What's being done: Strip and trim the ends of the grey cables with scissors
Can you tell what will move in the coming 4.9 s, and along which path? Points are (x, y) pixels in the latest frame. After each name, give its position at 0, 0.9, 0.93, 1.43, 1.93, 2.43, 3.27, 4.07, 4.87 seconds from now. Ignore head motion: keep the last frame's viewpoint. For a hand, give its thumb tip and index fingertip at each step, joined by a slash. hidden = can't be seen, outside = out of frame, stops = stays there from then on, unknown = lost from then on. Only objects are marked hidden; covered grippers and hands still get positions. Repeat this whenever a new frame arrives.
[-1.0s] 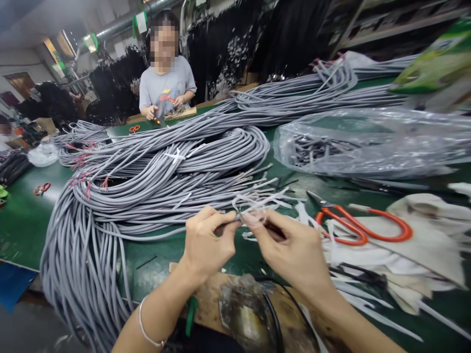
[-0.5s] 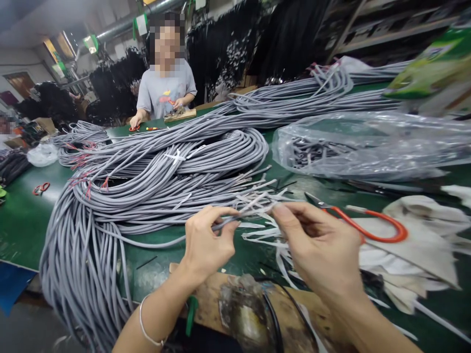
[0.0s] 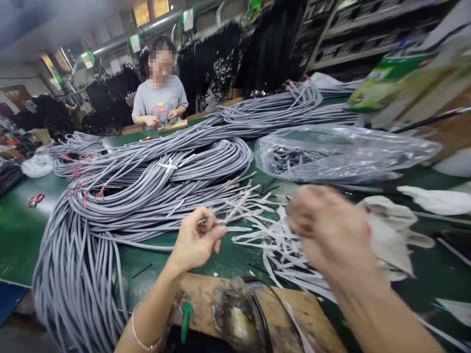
short thin black sleeve: hidden (270, 215) (262, 221) (277, 226) (260, 218) (272, 223) hidden (278, 230) hidden
left hand: (230, 226)/(208, 230) (242, 233)/(201, 223) (239, 231)/(200, 222) (238, 221)/(212, 207) (230, 220)/(228, 220) (241, 232)/(245, 228) (225, 226)/(235, 224) (230, 223)/(231, 221) (226, 225)/(231, 228)

